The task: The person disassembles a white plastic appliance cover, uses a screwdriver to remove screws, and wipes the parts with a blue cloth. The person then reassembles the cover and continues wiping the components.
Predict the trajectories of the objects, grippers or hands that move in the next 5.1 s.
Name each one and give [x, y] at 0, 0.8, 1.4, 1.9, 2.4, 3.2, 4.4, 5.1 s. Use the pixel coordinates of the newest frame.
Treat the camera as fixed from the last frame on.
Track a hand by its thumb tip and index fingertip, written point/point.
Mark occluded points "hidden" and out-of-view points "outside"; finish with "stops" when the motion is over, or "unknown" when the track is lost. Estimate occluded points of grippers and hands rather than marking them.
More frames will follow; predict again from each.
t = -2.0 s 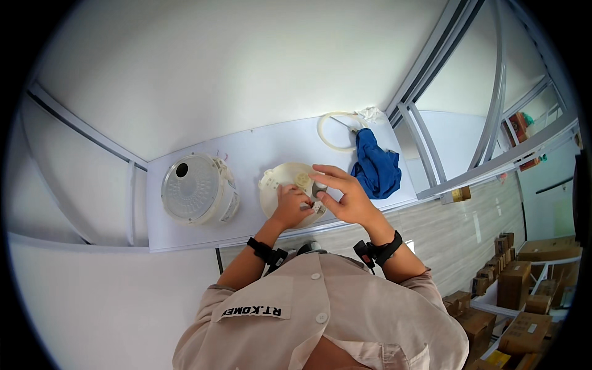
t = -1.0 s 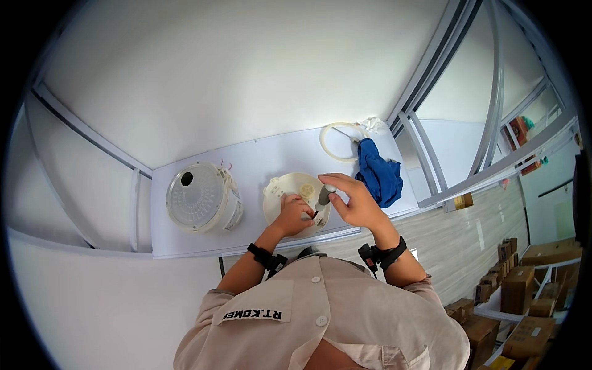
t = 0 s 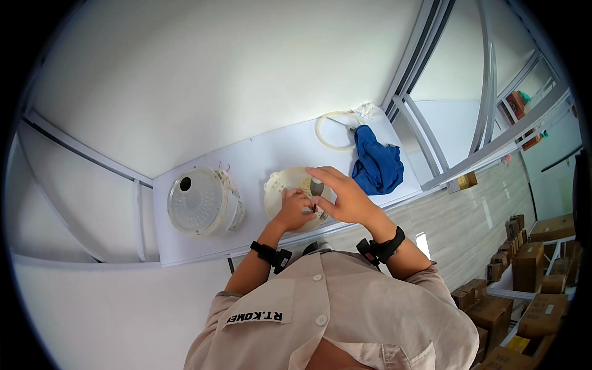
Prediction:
round white plastic appliance cover: [297, 196] [298, 198] [300, 199] [302, 201] [301, 199] [302, 181] stops
gray-handled screwdriver: [316, 190] [332, 182] [332, 183] [337, 183] [337, 178] [328, 186] [309, 192] [309, 191]
left hand: [314, 217]/[313, 213] [310, 210]/[310, 206] [277, 201]/[275, 193] [278, 213]/[271, 207] [271, 208]/[259, 195] [294, 200]/[274, 193] [298, 203]/[277, 192] [299, 202]/[278, 191]
right hand: [321, 194]/[309, 168] [338, 186]/[331, 160] [338, 186]/[333, 160] [341, 186]/[338, 160] [342, 182]/[339, 157] [331, 191]/[335, 171] [311, 200]/[312, 181] [308, 201]/[312, 178]

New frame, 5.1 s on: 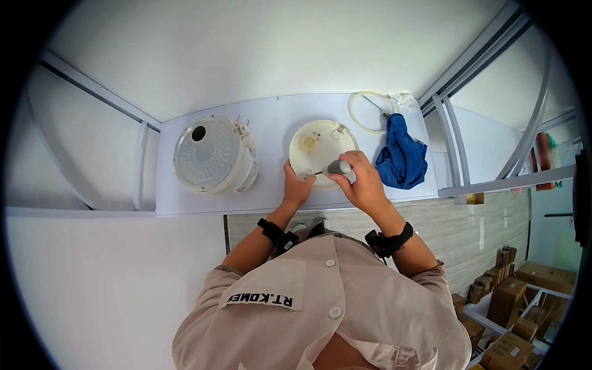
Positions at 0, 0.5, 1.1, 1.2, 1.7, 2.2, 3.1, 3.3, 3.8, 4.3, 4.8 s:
right hand: [330, 179]/[341, 156] [323, 180]/[324, 160] [326, 175]/[319, 153] [325, 172]/[321, 149] [323, 179]/[322, 155] [323, 180]/[323, 160] [333, 172]/[330, 152] [325, 178]/[325, 156] [330, 172]/[326, 150] [342, 173]/[340, 159] [323, 181]/[324, 168]

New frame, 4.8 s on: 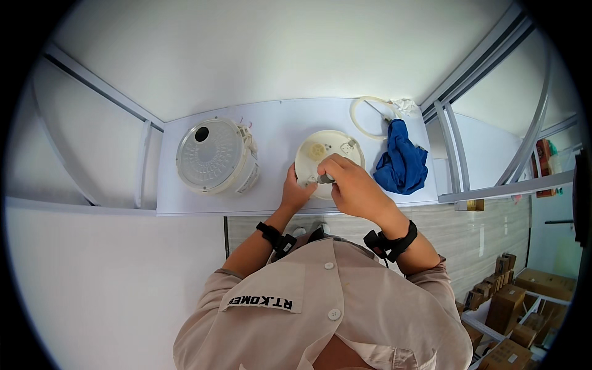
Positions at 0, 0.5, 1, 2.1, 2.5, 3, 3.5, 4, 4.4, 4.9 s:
gray-handled screwdriver: [325, 178] [338, 172] [348, 171] [342, 168] [346, 169] [356, 168] [351, 168] [344, 169] [346, 171] [347, 173]
left hand: [315, 184]/[301, 162] [314, 182]/[297, 161] [316, 184]/[314, 179] [320, 183]/[315, 182] [320, 182]/[313, 181] [319, 176]/[317, 172] [314, 183]/[304, 170] [319, 183]/[317, 175] stops
right hand: [324, 184]/[325, 171] [339, 172]/[341, 160] [352, 169]/[357, 158] [347, 172]/[345, 151] [349, 172]/[351, 152] [361, 169]/[364, 150] [357, 171]/[363, 153] [347, 174]/[349, 156] [351, 175]/[351, 158] [351, 178]/[351, 161]

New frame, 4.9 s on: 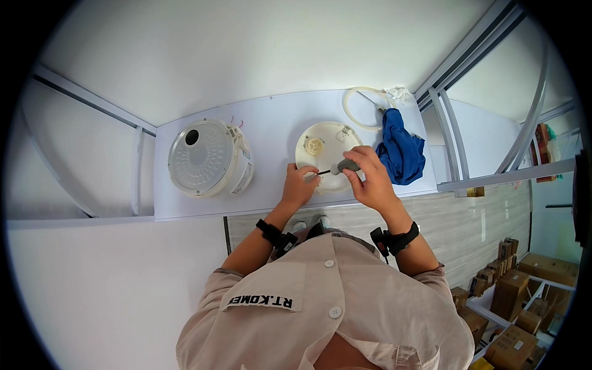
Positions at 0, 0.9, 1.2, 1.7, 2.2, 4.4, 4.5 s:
right hand: [346, 171]/[345, 154] [330, 177]/[318, 155] [335, 171]/[338, 149] [340, 169]/[332, 152] [342, 170]/[333, 142] [339, 173]/[339, 139] [336, 174]/[338, 140]

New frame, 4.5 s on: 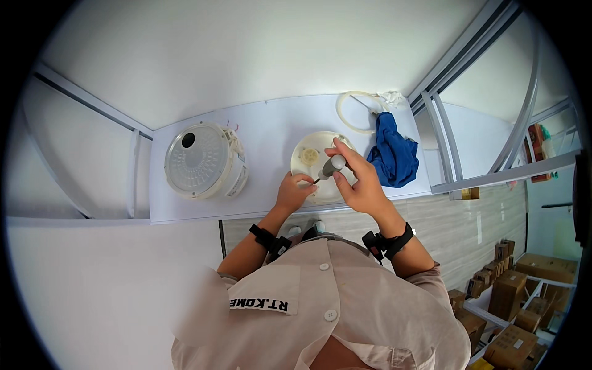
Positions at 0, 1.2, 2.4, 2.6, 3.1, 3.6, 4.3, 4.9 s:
gray-handled screwdriver: [328, 168] [332, 166] [320, 169] [328, 159] [380, 148] [360, 170] [357, 165] [357, 165]
small round cream valve cap: [309, 155] [309, 155] [309, 155] [309, 155] [309, 155] [309, 155] [297, 160] [287, 161]
left hand: [314, 188]/[311, 182] [313, 191]/[313, 185] [315, 191]/[311, 187] [312, 186]/[307, 184] [303, 181]/[301, 172] [299, 183]/[298, 174] [301, 187]/[298, 177] [299, 188]/[282, 166]
right hand: [329, 176]/[331, 142] [333, 173]/[334, 139] [329, 174]/[316, 149] [336, 164]/[334, 138] [385, 152]/[399, 151] [358, 174]/[368, 171] [303, 173]/[309, 156] [299, 170]/[305, 156]

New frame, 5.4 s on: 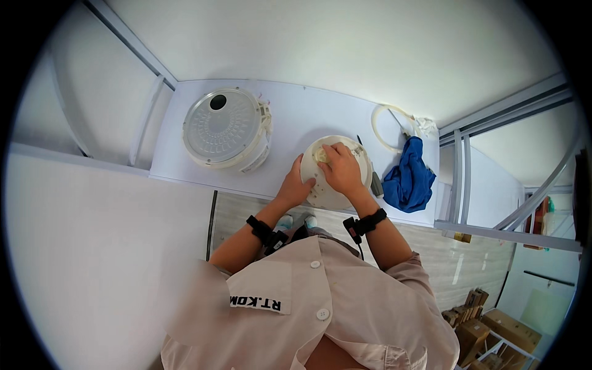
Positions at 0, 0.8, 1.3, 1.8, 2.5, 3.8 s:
small round cream valve cap: [321, 155] [353, 170] [360, 186] stops
left hand: [313, 180]/[302, 154] [312, 178]/[304, 153] [310, 174]/[305, 150] [311, 170]/[313, 144] [307, 178]/[312, 151] [306, 155]/[312, 142]
right hand: [322, 164]/[324, 147] [344, 177]/[350, 162] [358, 174]/[367, 163] [388, 166]/[360, 157] [372, 163]/[353, 155] [372, 162]/[344, 154]

